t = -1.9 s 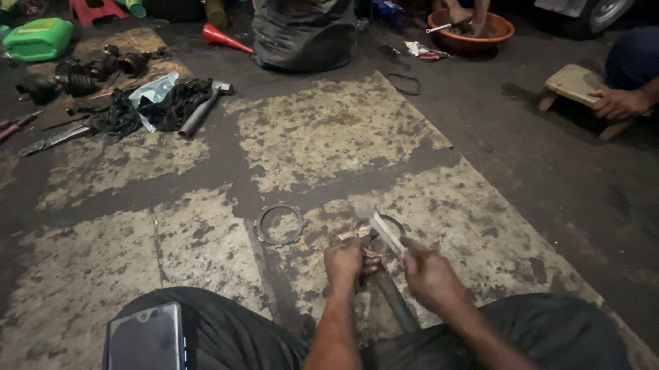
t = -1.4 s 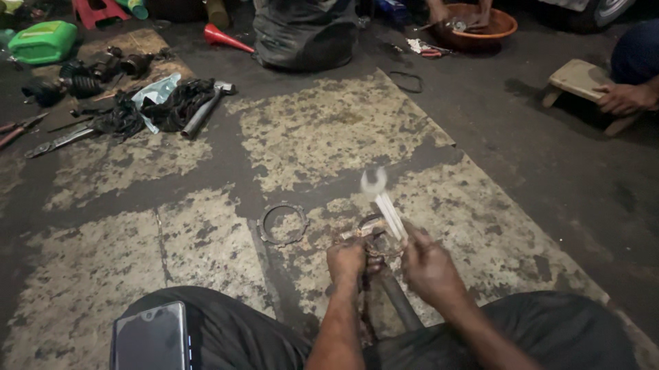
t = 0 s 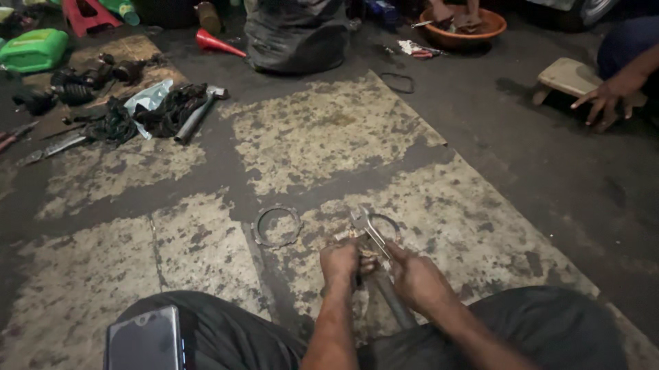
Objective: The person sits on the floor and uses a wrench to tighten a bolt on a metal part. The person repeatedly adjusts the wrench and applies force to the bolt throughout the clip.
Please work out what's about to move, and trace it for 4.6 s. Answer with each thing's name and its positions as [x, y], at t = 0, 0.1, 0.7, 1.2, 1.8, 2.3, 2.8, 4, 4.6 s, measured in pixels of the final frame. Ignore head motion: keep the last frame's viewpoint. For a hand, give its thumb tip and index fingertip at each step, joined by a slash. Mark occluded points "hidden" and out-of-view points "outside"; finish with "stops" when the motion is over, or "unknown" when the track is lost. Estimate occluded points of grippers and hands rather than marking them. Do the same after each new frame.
silver open-ended wrench: [377, 239] [383, 222] [373, 240] [383, 226] [374, 242] [387, 233] [386, 208] [390, 202] [387, 234]
left hand: [354, 238]/[357, 248] [354, 239]/[346, 243] [352, 239]/[357, 248] [354, 238]/[338, 235] [350, 238]/[355, 247] [354, 239]/[340, 238] [353, 237]/[350, 248] [349, 236]/[351, 243] [345, 235]/[342, 244]
right hand: [393, 258]/[383, 233] [406, 252]/[397, 230] [388, 262]/[378, 240] [402, 257]/[403, 256] [395, 269]/[383, 244] [404, 260]/[403, 232] [406, 254]/[403, 219] [404, 238]/[404, 210] [402, 260]/[394, 241]

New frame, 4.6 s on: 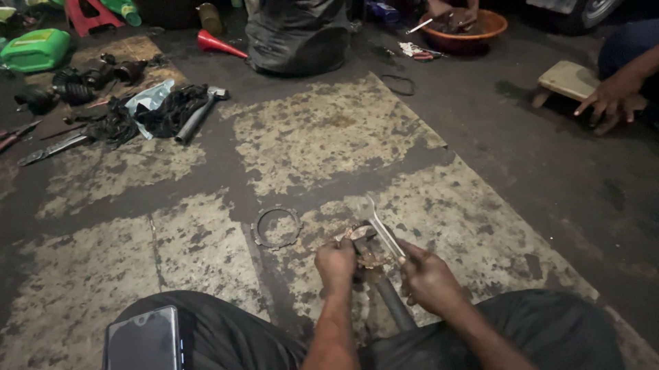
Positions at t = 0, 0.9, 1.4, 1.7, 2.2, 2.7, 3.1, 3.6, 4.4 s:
silver open-ended wrench: [387, 236] [379, 239] [390, 212] [385, 219] [386, 213] [377, 242] [379, 240] [385, 215] [386, 217]
right hand: [402, 263]/[395, 244] [399, 263]/[393, 240] [406, 250]/[406, 221] [407, 253]/[401, 230] [403, 248]/[400, 228] [399, 265]/[389, 249] [399, 260]/[390, 237] [403, 254]/[402, 223] [399, 250]/[396, 231]

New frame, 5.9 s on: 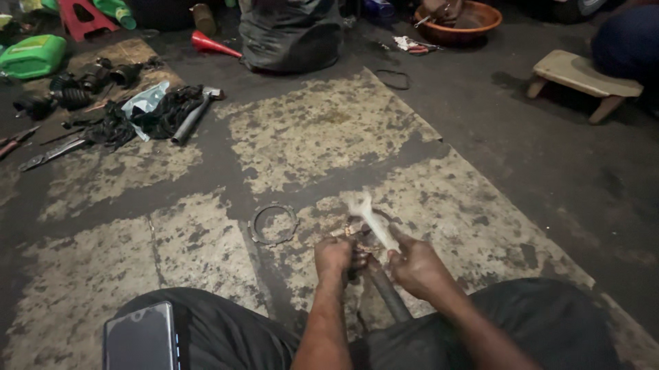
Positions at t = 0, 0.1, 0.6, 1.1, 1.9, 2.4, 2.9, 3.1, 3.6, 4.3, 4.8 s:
silver open-ended wrench: [381, 230] [386, 209] [387, 194] [371, 238] [365, 237] [371, 236] [377, 202] [367, 238] [375, 232] [374, 236] [378, 220]
right hand: [390, 252]/[391, 225] [398, 246]/[396, 216] [404, 240]/[404, 211] [388, 261]/[378, 234] [384, 260]/[375, 234] [378, 256]/[378, 230] [396, 239]/[394, 217] [377, 259]/[370, 229] [392, 252]/[392, 243] [391, 259]/[381, 231] [398, 249]/[398, 219]

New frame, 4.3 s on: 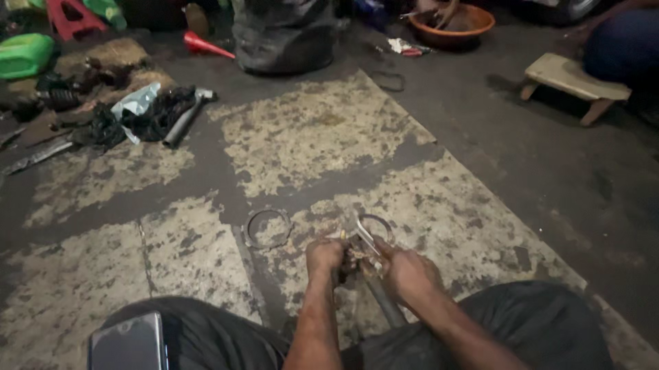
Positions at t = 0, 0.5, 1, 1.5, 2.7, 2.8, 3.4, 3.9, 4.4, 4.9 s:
silver open-ended wrench: [368, 237] [372, 222] [371, 202] [362, 242] [366, 237] [372, 208] [367, 229] [367, 233] [376, 219] [420, 214]
notched metal ring: [369, 235] [366, 233] [365, 230] [365, 233] [371, 242] [367, 234] [368, 237] [367, 234] [370, 231] [382, 225]
left hand: [345, 242]/[346, 248] [344, 241]/[341, 244] [345, 239]/[345, 243] [345, 239]/[345, 243] [347, 249]/[337, 241] [341, 242]/[341, 246] [344, 241]/[341, 249] [347, 241]/[344, 249] [347, 240]/[346, 249] [357, 241]/[358, 238]
right hand: [385, 261]/[375, 233] [392, 251]/[392, 220] [387, 244]/[387, 209] [380, 267]/[369, 237] [381, 261]/[374, 235] [394, 254]/[392, 226] [387, 255]/[382, 229] [381, 261]/[377, 251] [395, 248]/[390, 228] [400, 231]/[414, 228]

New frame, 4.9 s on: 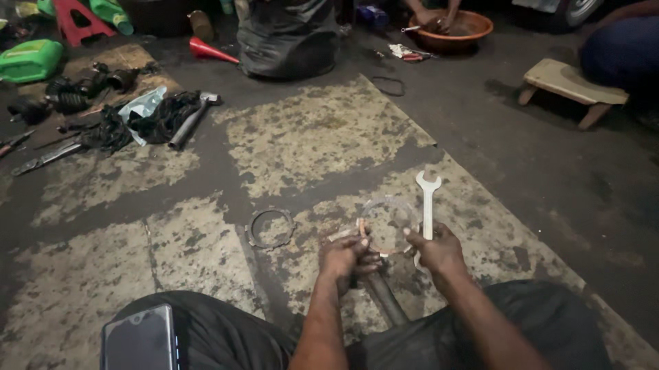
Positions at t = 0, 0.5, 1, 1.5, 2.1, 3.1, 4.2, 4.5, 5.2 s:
silver open-ended wrench: [427, 216] [418, 212] [418, 214] [416, 205] [381, 233] [382, 239] [380, 215] [389, 206] [384, 219]
notched metal ring: [389, 226] [385, 227] [384, 232] [375, 236] [368, 232] [372, 235] stops
left hand: [364, 242]/[365, 239] [350, 220]/[361, 228] [359, 229]/[356, 232] [357, 241]/[359, 246] [350, 238]/[352, 243] [351, 243]/[350, 248] [351, 239]/[352, 249] [349, 243]/[348, 250] [348, 242]/[344, 243]
right hand: [407, 232]/[421, 230] [404, 234]/[412, 231] [402, 235]/[411, 230] [421, 227]/[421, 213] [394, 264]/[390, 248] [397, 260]/[393, 237] [398, 252]/[397, 233] [406, 246]/[408, 224] [405, 248]/[402, 225]

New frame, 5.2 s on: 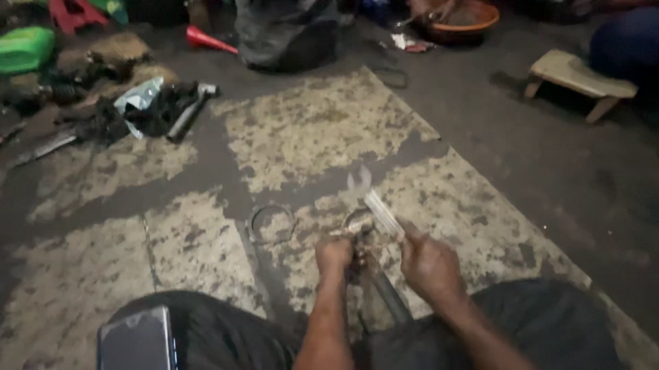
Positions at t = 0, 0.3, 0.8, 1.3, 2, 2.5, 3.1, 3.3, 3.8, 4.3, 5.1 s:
silver open-ended wrench: [382, 214] [371, 236] [376, 219] [391, 217] [375, 233] [380, 197] [367, 238] [386, 201] [368, 236] [375, 223] [383, 198]
right hand: [404, 243]/[400, 220] [390, 257]/[386, 238] [397, 249]/[396, 226] [401, 248]/[398, 225] [390, 251]/[386, 229] [397, 231]/[399, 214] [386, 255]/[379, 239] [403, 234]/[400, 209] [391, 257]/[381, 238] [396, 251]/[393, 231] [401, 232]/[399, 220]

